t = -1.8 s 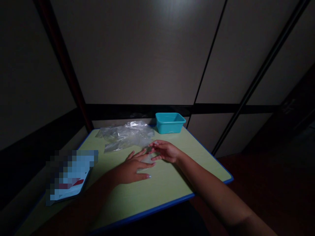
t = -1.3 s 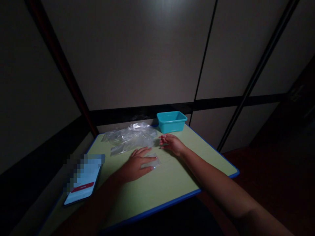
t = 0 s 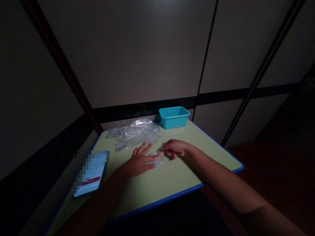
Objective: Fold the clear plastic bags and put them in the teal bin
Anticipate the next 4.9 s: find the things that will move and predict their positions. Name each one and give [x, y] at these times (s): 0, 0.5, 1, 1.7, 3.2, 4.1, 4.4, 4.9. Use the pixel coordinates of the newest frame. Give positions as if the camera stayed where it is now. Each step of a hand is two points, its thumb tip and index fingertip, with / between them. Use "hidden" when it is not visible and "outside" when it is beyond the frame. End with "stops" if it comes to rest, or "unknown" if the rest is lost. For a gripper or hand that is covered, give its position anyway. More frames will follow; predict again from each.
left hand: [154, 167]/[158, 156] [155, 166]/[160, 158] [156, 168]/[161, 159] [155, 165]/[159, 153] [154, 163]/[153, 150] [155, 155]/[158, 148] [156, 153]/[158, 158] [155, 152]/[157, 158]
right hand: [161, 150]/[163, 152] [161, 150]/[163, 150] [160, 148]/[161, 144] [162, 145]/[163, 143] [160, 150]/[160, 152] [156, 150]/[155, 150] [157, 148]/[155, 148] [159, 144]/[158, 144]

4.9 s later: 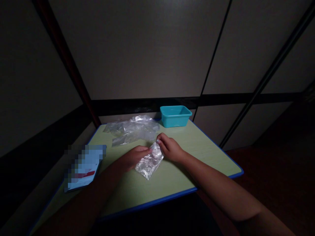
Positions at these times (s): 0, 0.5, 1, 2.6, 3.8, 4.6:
folded clear plastic bag: [150, 161] [153, 154] [154, 150] [160, 143] [170, 128] [177, 126]
teal plastic bin: [175, 116] [175, 116] [175, 116] [169, 110] [157, 152] [157, 152]
left hand: [155, 150]/[155, 156] [154, 152]/[155, 155] [151, 148]/[151, 146] [148, 112]/[149, 109] [133, 135]/[129, 128] [179, 130]/[179, 128]
right hand: [158, 142]/[157, 142] [159, 136]/[160, 138] [159, 136]/[161, 142] [166, 133]/[165, 136] [176, 121]/[173, 125] [181, 121]/[177, 123]

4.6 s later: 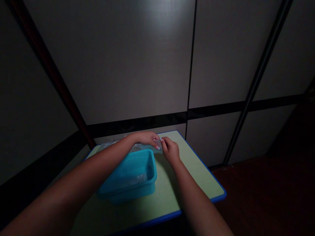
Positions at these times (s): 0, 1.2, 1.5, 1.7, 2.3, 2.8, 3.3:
folded clear plastic bag: [157, 145] [158, 146] [158, 146] [154, 147] [125, 172] [129, 181] [131, 182]
left hand: [158, 150]/[160, 147] [164, 143]/[165, 144] [162, 145]/[166, 147] [157, 147]/[162, 148] [126, 175]/[132, 177] [130, 182]/[132, 182] [137, 175]/[130, 182]
right hand: [161, 140]/[159, 142] [169, 134]/[167, 139] [169, 134]/[168, 139] [167, 136]/[166, 140] [162, 139]/[157, 142] [161, 140]/[156, 144] [163, 139]/[156, 144]

